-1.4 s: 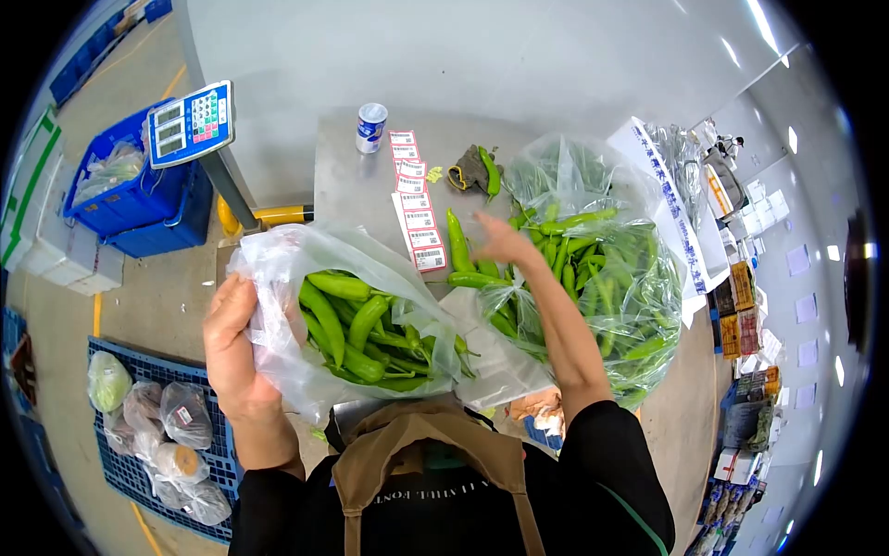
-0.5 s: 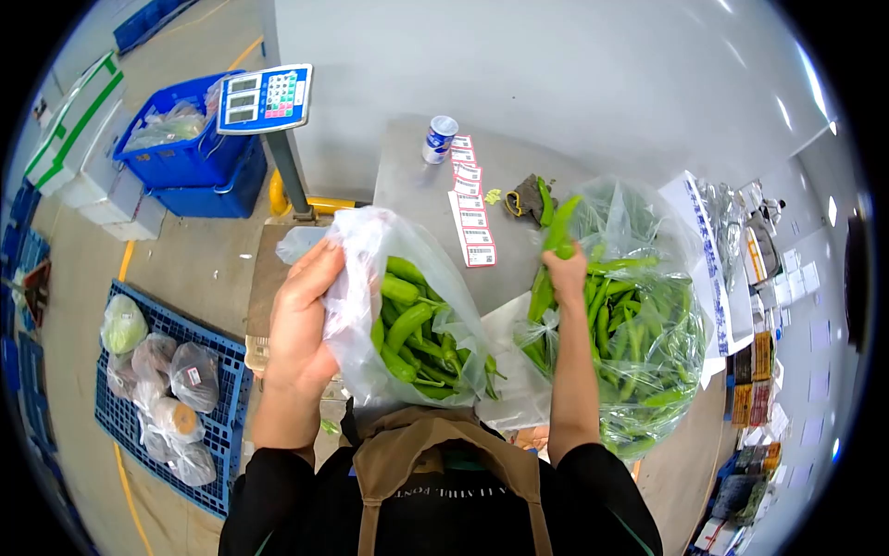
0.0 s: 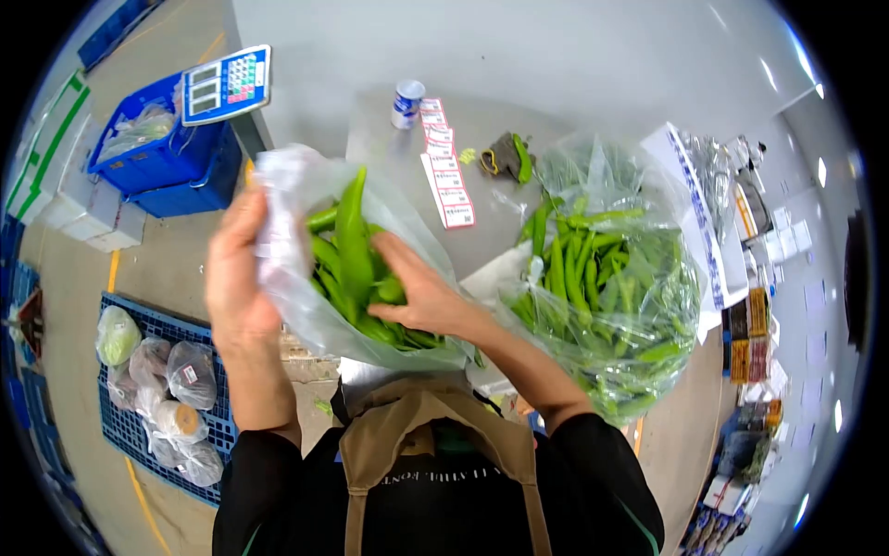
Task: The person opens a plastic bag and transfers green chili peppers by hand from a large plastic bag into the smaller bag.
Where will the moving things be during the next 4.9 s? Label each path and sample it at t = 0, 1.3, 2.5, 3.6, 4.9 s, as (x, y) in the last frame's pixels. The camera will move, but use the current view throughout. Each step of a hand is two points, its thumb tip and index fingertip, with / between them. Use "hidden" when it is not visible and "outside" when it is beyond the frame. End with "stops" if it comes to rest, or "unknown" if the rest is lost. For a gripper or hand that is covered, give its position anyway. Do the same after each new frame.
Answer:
small translucent plastic bag: (361, 271) (357, 283) (468, 255) (474, 273) (461, 278)
handful of green chili peppers: (357, 250) (352, 306) hidden hidden hidden
handful of green chili peppers: hidden hidden hidden (585, 247) (544, 193)
left hand: (249, 196)/(275, 174) (233, 199)/(257, 182) (260, 200)/(303, 179) (324, 228)/(339, 193) (353, 178)/(425, 191)
right hand: (377, 300)/(377, 241) (624, 388)/(626, 360) (598, 319)/(598, 268) (558, 251)/(580, 241) (581, 158)/(596, 132)

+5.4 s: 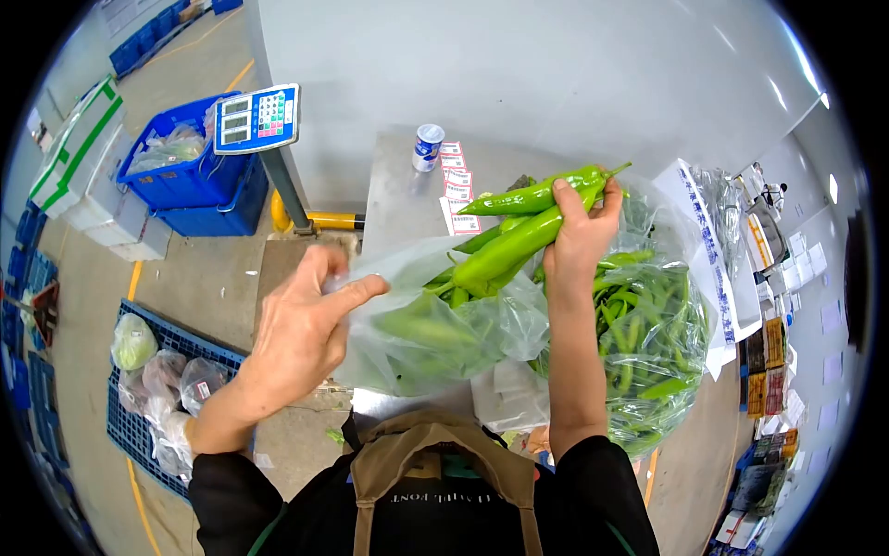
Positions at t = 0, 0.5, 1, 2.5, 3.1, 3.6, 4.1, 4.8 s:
small translucent plastic bag: (438, 320) (428, 308) (409, 323) (493, 338) (488, 311) (497, 296) (498, 288) (406, 360)
handful of green chili peppers: (531, 222) (536, 231) (492, 284) (494, 349) (487, 327) (489, 320) (489, 313) hidden
handful of green chili peppers: hidden hidden hidden hidden hidden (570, 270) (574, 259) (514, 271)
left hand: (340, 320)/(373, 279) (352, 312)/(347, 286) (322, 353)/(313, 342) (325, 397)/(304, 425) (326, 380)/(311, 385) (339, 349)/(323, 358) (363, 304)/(354, 313) (315, 263)/(367, 237)
right hand: (567, 179)/(597, 168) (576, 193)/(604, 183) (506, 269)/(555, 236) (558, 286)/(549, 274) (577, 280)/(576, 264) (587, 274)/(585, 240) (589, 269)/(586, 251) (506, 266)/(527, 235)

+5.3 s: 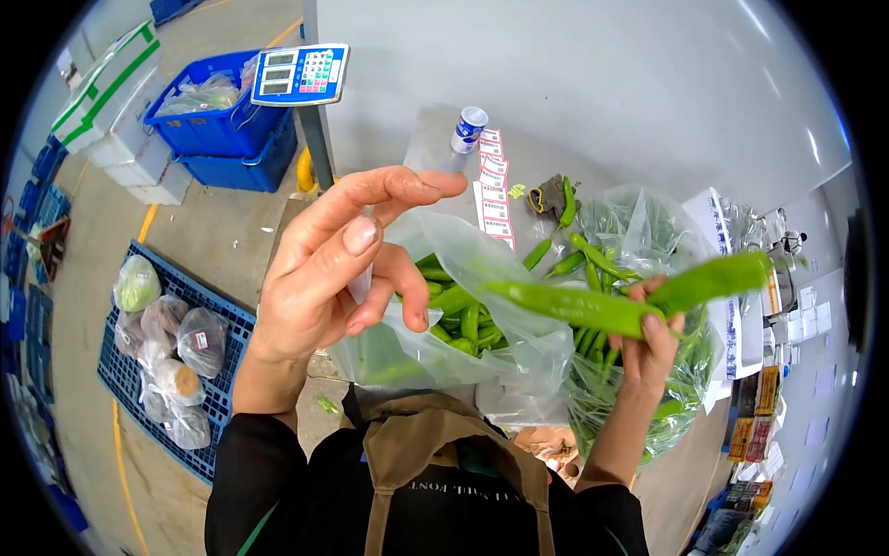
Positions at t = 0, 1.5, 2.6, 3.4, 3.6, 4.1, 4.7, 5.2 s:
small translucent plastic bag: (451, 309) (476, 286) (455, 294) (449, 298) (447, 300) (446, 298) (442, 301) (442, 290)
long green chili pepper: hidden (562, 286) (508, 227) (498, 235) (497, 235) (507, 229) (541, 286) (494, 320)
left hand: (358, 207)/(425, 182) (409, 252)/(417, 181) (443, 250)/(443, 232) (446, 249)/(440, 245) (443, 247)/(440, 246) (440, 248)/(439, 244) (443, 255)/(439, 246) (388, 250)/(406, 240)
right hand: (634, 314)/(645, 282) (554, 285)/(557, 271) (497, 221)/(500, 217) (487, 230)/(490, 224) (486, 231)/(489, 226) (490, 224)/(499, 215) (556, 251)/(559, 245) (526, 281)/(525, 272)

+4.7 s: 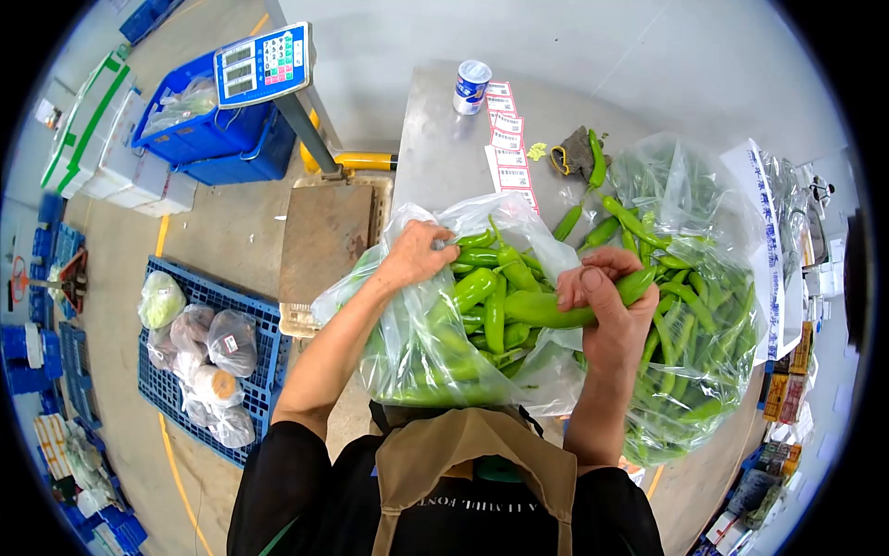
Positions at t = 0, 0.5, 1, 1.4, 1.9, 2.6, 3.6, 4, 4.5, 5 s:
small translucent plastic bag: (458, 303) (453, 303) (454, 308) (454, 313) (442, 310) (455, 320) (433, 318) (439, 318) (477, 313) (465, 301)
long green chili pepper: (569, 304) (516, 336) (499, 324) (473, 337) (486, 336) stops
left hand: (453, 251)/(449, 237) (383, 263)/(403, 247) (439, 320)/(446, 304) (381, 285)/(376, 255) (432, 272)/(436, 248) (435, 283)/(442, 253) (447, 288)/(449, 262) (447, 288)/(448, 263) (400, 306)/(402, 265) (370, 269)/(354, 262)
right hand: (589, 273)/(593, 261) (551, 300)/(550, 283) (523, 310)/(532, 304) (492, 332)/(508, 311) (480, 257)/(484, 254) (477, 267)/(469, 251) (473, 272)/(473, 261) (481, 271)/(473, 260) (593, 211)/(589, 202) (628, 248)/(654, 232)

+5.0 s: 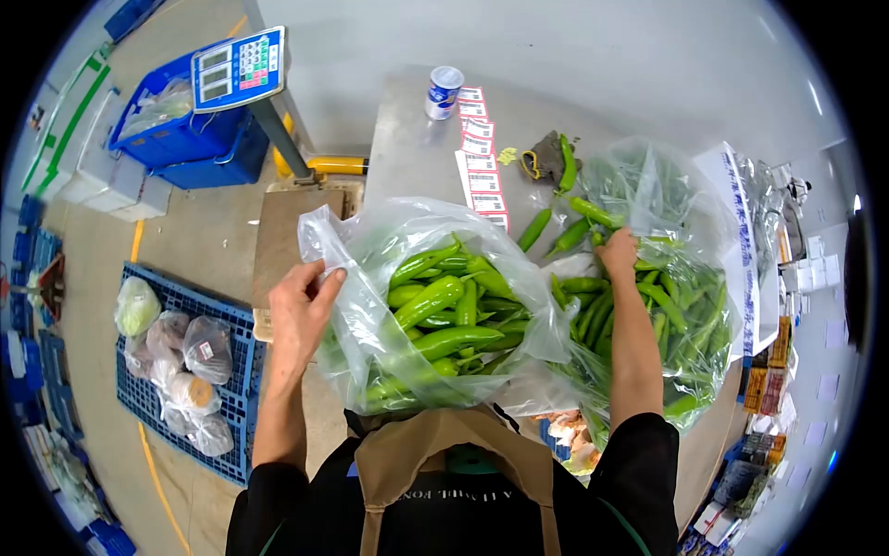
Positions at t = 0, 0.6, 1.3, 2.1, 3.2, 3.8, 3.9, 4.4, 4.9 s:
small translucent plastic bag: (433, 306) (429, 308) (424, 318) (354, 375) (493, 350) (492, 404) (491, 416) (498, 426) (471, 470)
long green chili pepper: (453, 339) (441, 341) (442, 346) (420, 364) hidden hidden hidden hidden hidden
small green pepper scrap: hidden hidden hidden hidden (454, 399) (691, 452) hidden hidden hidden
left hand: (339, 276)/(324, 269) (229, 334)/(268, 263) (236, 343)/(236, 274) (247, 392)/(243, 349) (435, 395)/(460, 382) (363, 374)/(379, 359) (302, 412)/(310, 404) (274, 493)/(256, 478) (287, 517)/(279, 504)
right hand: (599, 251)/(624, 234) (591, 250)/(612, 229) (508, 264)/(502, 251) (419, 276)/(425, 269) (471, 404)/(474, 407) (710, 458)/(722, 458) (701, 439)/(716, 432) (564, 336)/(566, 321) (542, 337)/(544, 311)

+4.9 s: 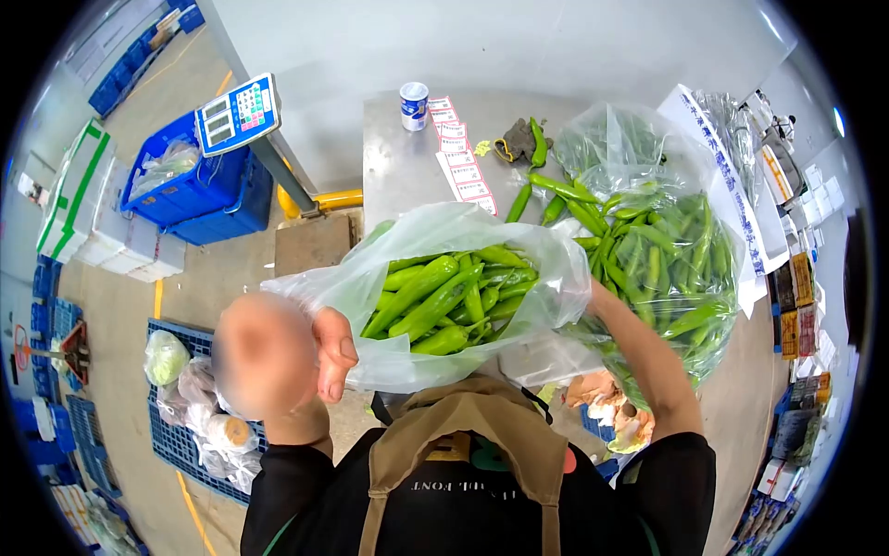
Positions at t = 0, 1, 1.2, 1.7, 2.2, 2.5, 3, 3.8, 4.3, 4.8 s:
small translucent plastic bag: (438, 295) (463, 271) (486, 271) (483, 249) (439, 220) (423, 212) (372, 220) (434, 208) (430, 214) (367, 207)
handful of green chili peppers: hidden (681, 241) (432, 297) (452, 258) (413, 234) hidden hidden hidden hidden hidden
handful of green chili peppers: hidden (573, 187) (573, 187) (562, 191) (550, 163) (657, 118) (417, 284) (427, 208) (426, 215) (364, 214)
handful of green chili peppers: hidden hidden hidden hidden hidden hidden hidden (550, 192) (523, 193) (610, 125)
left hand: (279, 351)/(273, 336) (270, 299)/(300, 258) (229, 334)/(263, 229) (240, 349)/(265, 325) (225, 312)/(265, 278) (232, 260)/(284, 195) (199, 278)/(250, 203) (216, 264)/(247, 246) (221, 269)/(251, 254) (214, 224)/(264, 152)
right hand: (545, 293)/(541, 270) (647, 235)/(668, 205) (473, 322)/(467, 288) (584, 215)/(585, 193) (573, 201)/(579, 177) (626, 135)/(635, 107) (496, 268)/(477, 234) (563, 211)/(569, 200) (508, 201)/(534, 192) (580, 160)/(603, 117)

